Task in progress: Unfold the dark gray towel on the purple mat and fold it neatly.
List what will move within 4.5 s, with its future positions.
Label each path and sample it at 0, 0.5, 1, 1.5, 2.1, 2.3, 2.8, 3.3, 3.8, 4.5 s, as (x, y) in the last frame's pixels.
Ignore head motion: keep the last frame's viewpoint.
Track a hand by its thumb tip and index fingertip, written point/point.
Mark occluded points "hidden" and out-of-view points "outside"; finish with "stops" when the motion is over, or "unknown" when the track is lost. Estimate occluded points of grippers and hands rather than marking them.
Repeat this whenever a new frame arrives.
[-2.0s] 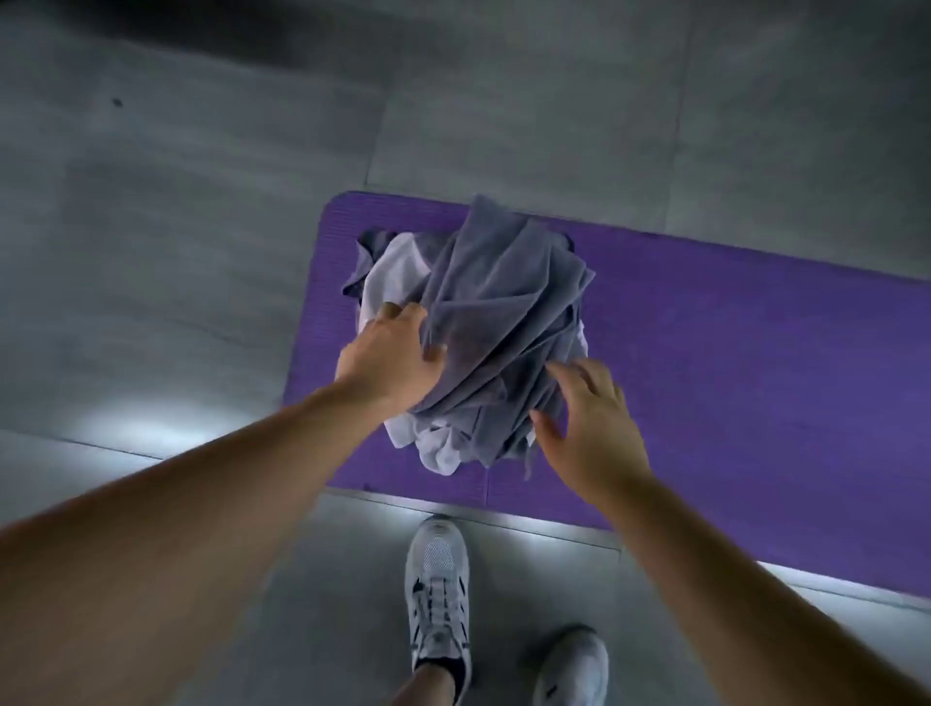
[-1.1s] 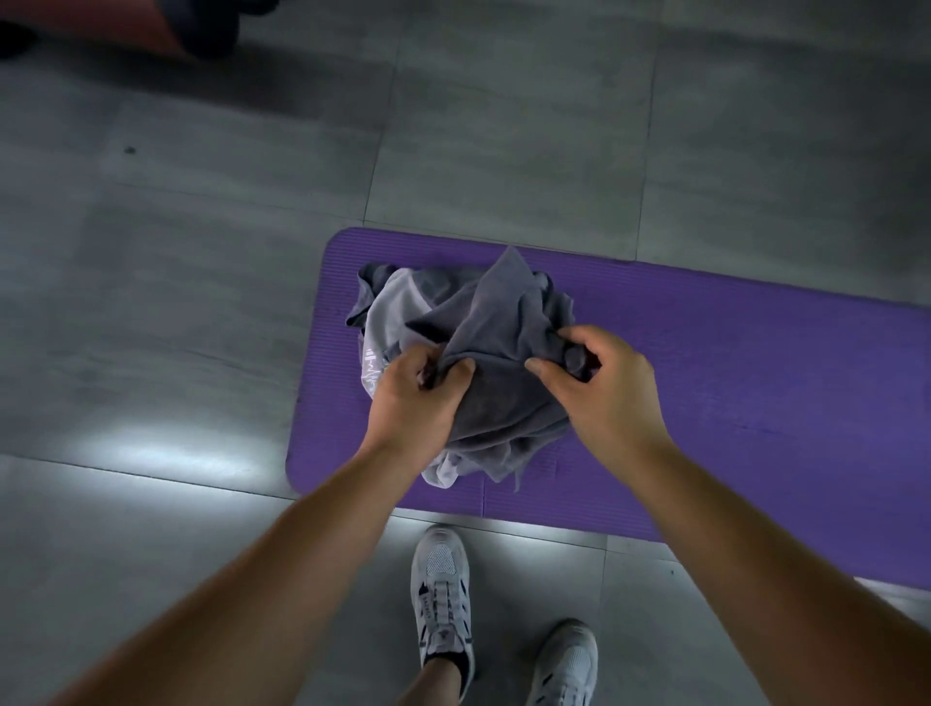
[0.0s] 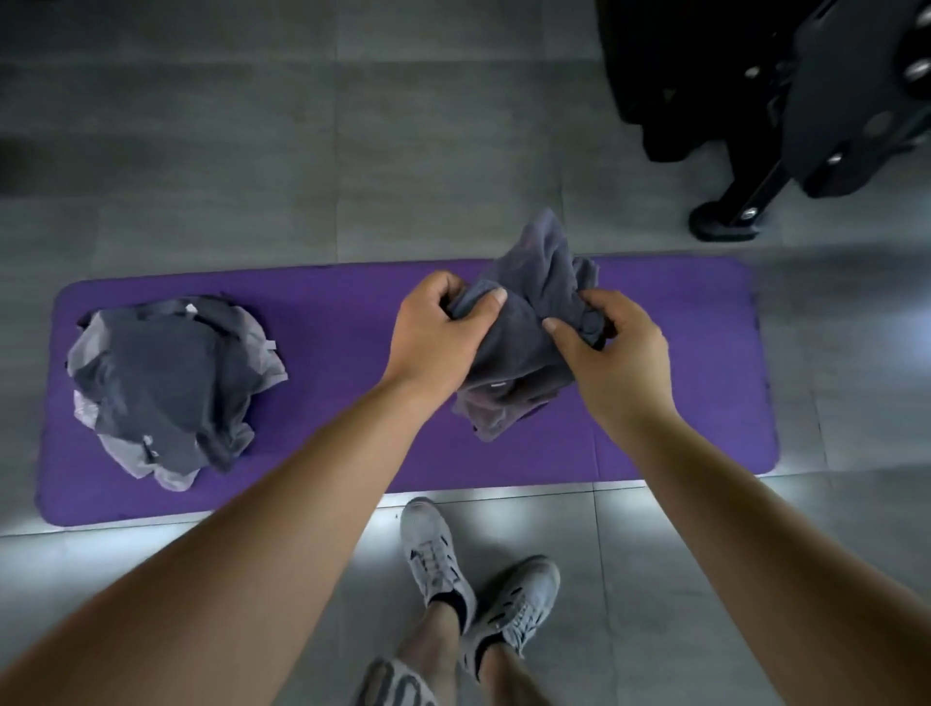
dark gray towel with white logo: (524, 328) (530, 378) (530, 389) (530, 388) (519, 402) (506, 402) (493, 401) (481, 403) (474, 402) (460, 399)
left hand: (500, 292)/(470, 315) (525, 392)/(520, 396) (505, 334)/(494, 330) (505, 345)/(504, 345) (466, 340)/(465, 346) (434, 358)/(435, 359) (405, 381)/(407, 377) (364, 434)/(367, 437) (341, 444)/(345, 446) (330, 452)/(336, 451)
right hand: (552, 321)/(567, 298) (566, 387)/(568, 380) (539, 327)/(545, 346) (540, 326)/(543, 334) (500, 363)/(510, 358) (503, 371)/(506, 371) (489, 357)/(487, 355) (450, 340)/(460, 332) (431, 332)/(444, 336) (430, 306)/(423, 310)

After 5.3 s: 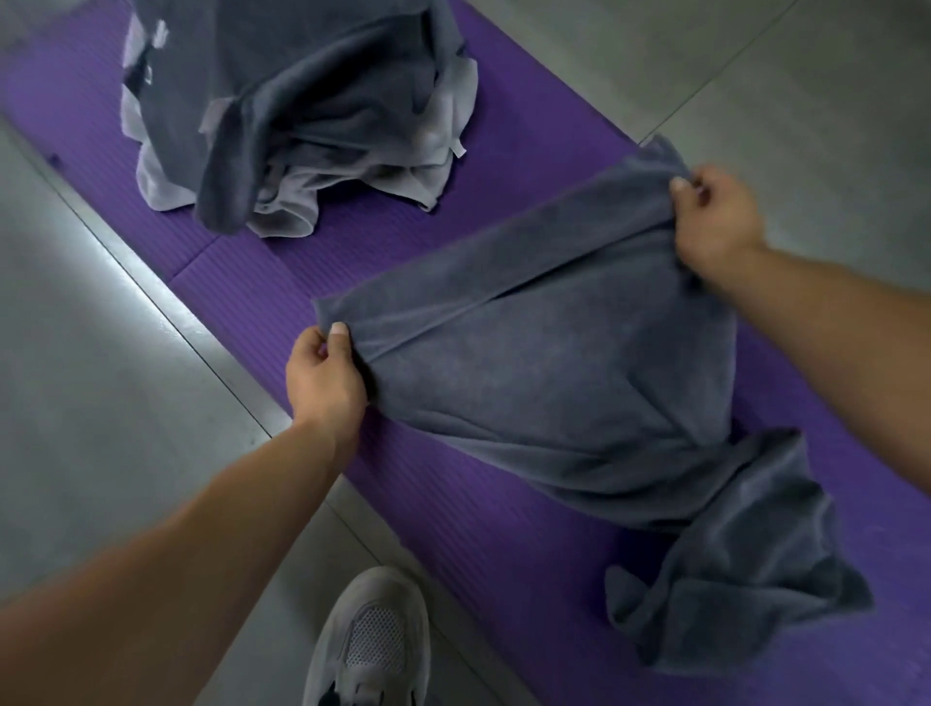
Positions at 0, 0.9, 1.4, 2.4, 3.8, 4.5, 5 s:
dark gray towel with white logo: (611, 400) (585, 369) (590, 366) (610, 377) (793, 449) (800, 480) (888, 558)
left hand: (335, 319)/(354, 336) (612, 303)/(626, 290) (670, 316)/(670, 322) (673, 328)/(674, 320) (840, 385)/(848, 373) (907, 464)/(909, 466) outside
right hand: (680, 180)/(677, 201) (673, 326)/(690, 342) (713, 371)/(723, 397) (747, 402)/(745, 396) outside outside outside

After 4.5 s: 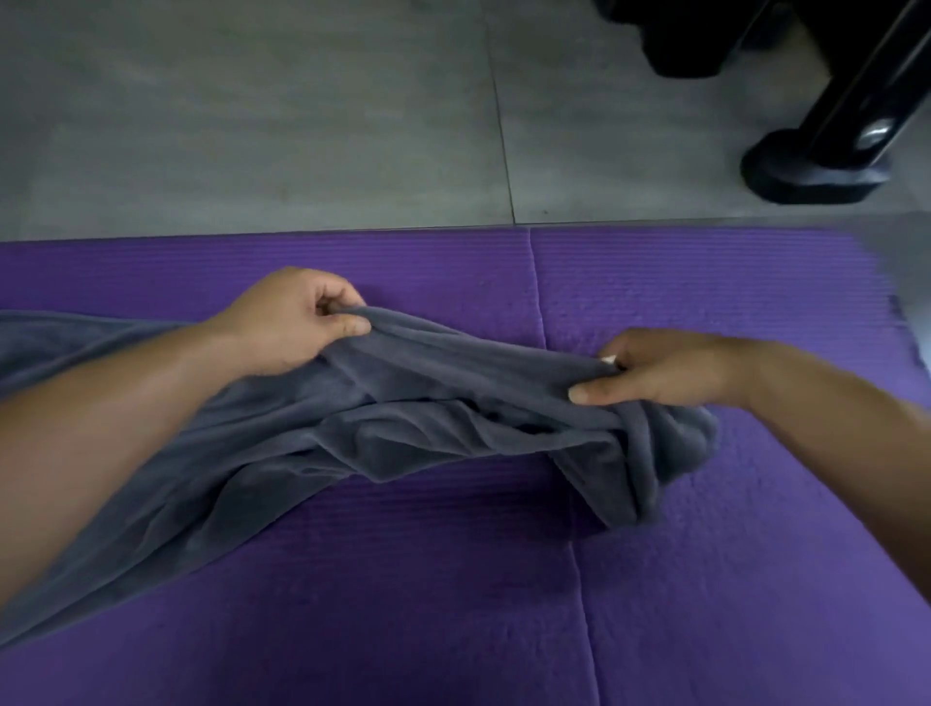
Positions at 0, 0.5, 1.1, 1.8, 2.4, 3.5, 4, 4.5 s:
dark gray towel with white logo: (305, 422) (401, 420) (427, 406) (374, 411) (442, 507) (429, 478) (351, 489) (288, 488)
left hand: (371, 326)/(371, 327) (506, 362)/(504, 352) (493, 282)/(473, 255) (517, 427)/(499, 392) (535, 446)/(502, 379) (439, 350)/(420, 319) (223, 321)/(217, 306) (205, 285)/(186, 281)
right hand: (565, 395)/(600, 415) (697, 400)/(680, 398) (718, 274)/(728, 256) (694, 439)/(697, 453) (770, 511)/(811, 558) (579, 343)/(587, 305) (394, 280)/(403, 288) (346, 270)/(356, 271)

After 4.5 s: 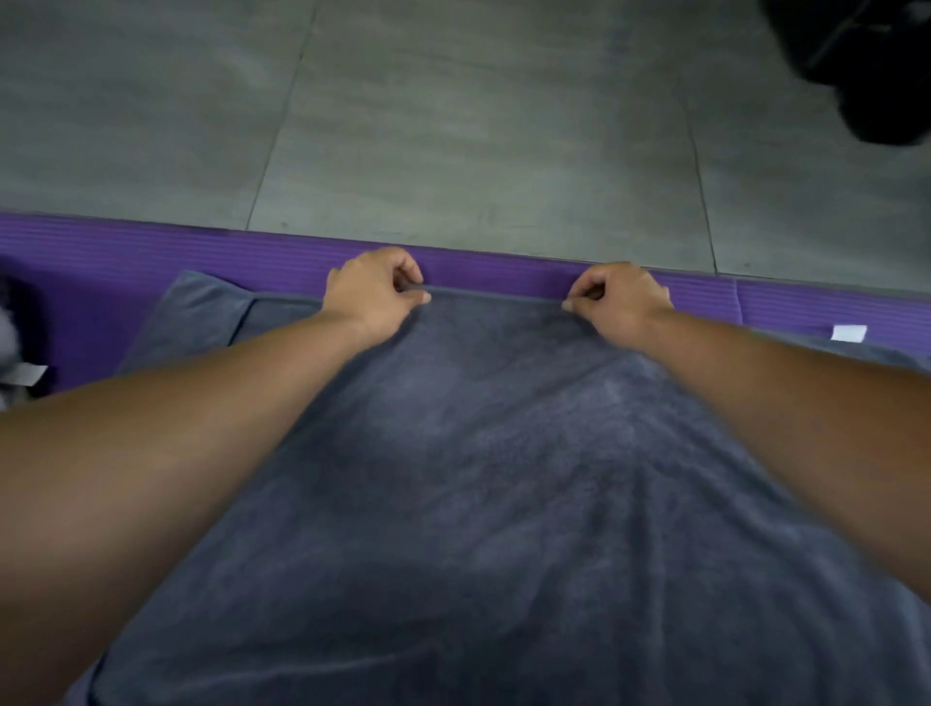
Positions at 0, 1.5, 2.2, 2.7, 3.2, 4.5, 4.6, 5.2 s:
dark gray towel with white logo: (495, 509) (396, 501) (420, 479) (598, 526) (725, 507) (748, 525) (748, 525) (668, 520)
left hand: (427, 295)/(415, 289) (39, 696)/(1, 680) (37, 654)/outside outside outside (591, 633)/(547, 616) (586, 685)/(549, 696) outside
right hand: (563, 298)/(571, 301) (142, 276)/(171, 252) (156, 232)/(153, 251) (444, 221)/(442, 223) outside/(930, 282) (675, 341)/(664, 322) (616, 325)/(615, 296) (508, 281)/(535, 290)

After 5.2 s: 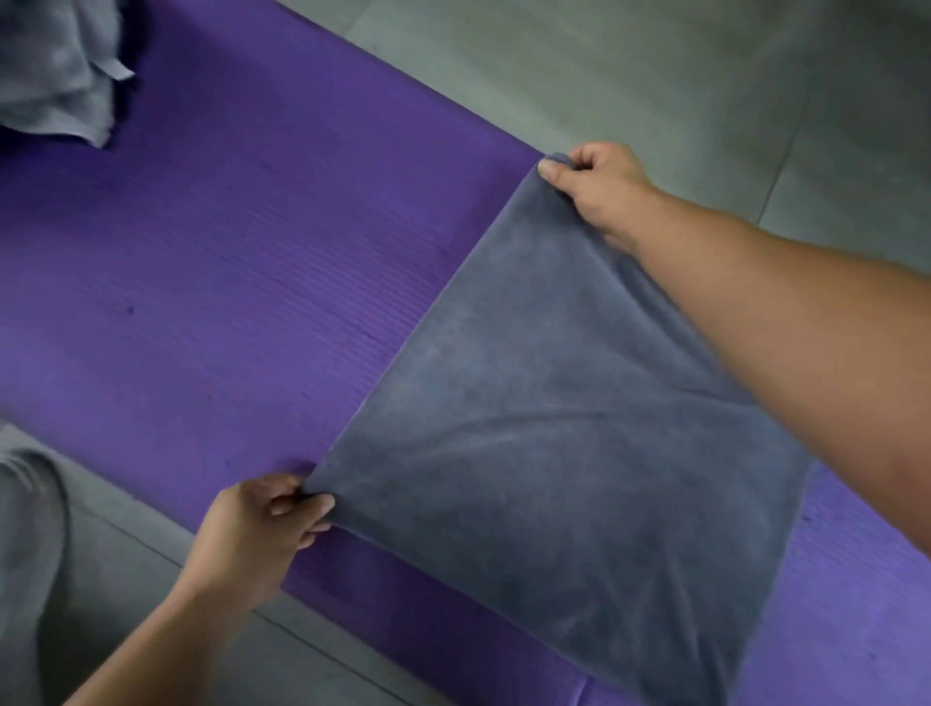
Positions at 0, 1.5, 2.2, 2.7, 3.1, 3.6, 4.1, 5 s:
dark gray towel with white logo: (575, 437) (531, 413) (544, 426) (547, 433) (547, 433) (547, 433) (531, 446) (500, 359)
left hand: (317, 504)/(319, 512) (448, 601)/(440, 593) (561, 680)/(525, 674) (523, 586)/(490, 490) (494, 489)/(468, 419) (481, 511)/(433, 444) (394, 506)/(371, 486) (426, 524)/(411, 514)
right hand: (538, 167)/(557, 184) (674, 204)/(686, 204) (690, 316)/(685, 304) (599, 382)/(606, 323) (584, 341)/(601, 290) (512, 284)/(529, 234) (537, 277)/(528, 261) (592, 208)/(588, 214)

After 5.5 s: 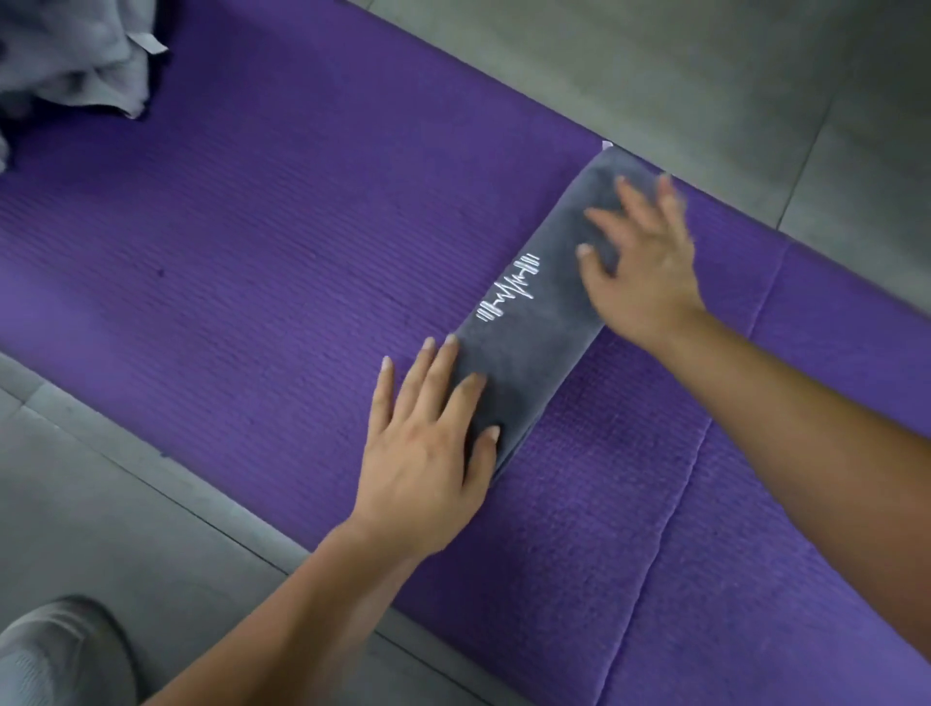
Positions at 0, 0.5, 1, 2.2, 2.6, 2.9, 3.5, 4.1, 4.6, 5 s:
dark gray towel with white logo: (538, 320) (528, 324) (528, 324) (623, 330) (714, 335) (779, 276) (637, 488) (591, 376) (588, 356) (586, 377)
left hand: (487, 427)/(475, 385) (515, 444)/(499, 382) (520, 442)/(502, 380) (650, 226)/(654, 231) (736, 154)/(714, 120) (773, 220)/(742, 65) (736, 369)/(679, 322) (602, 335)/(576, 334) (583, 298)/(571, 286) (588, 355)/(600, 285)
right hand: (583, 246)/(591, 215) (562, 234)/(576, 184) (565, 246)/(583, 196) (721, 293)/(724, 262) (893, 230)/(798, 200) (877, 272)/outside (767, 425)/(725, 409) (671, 307)/(684, 318) (614, 366)/(676, 300) (614, 335)/(634, 276)

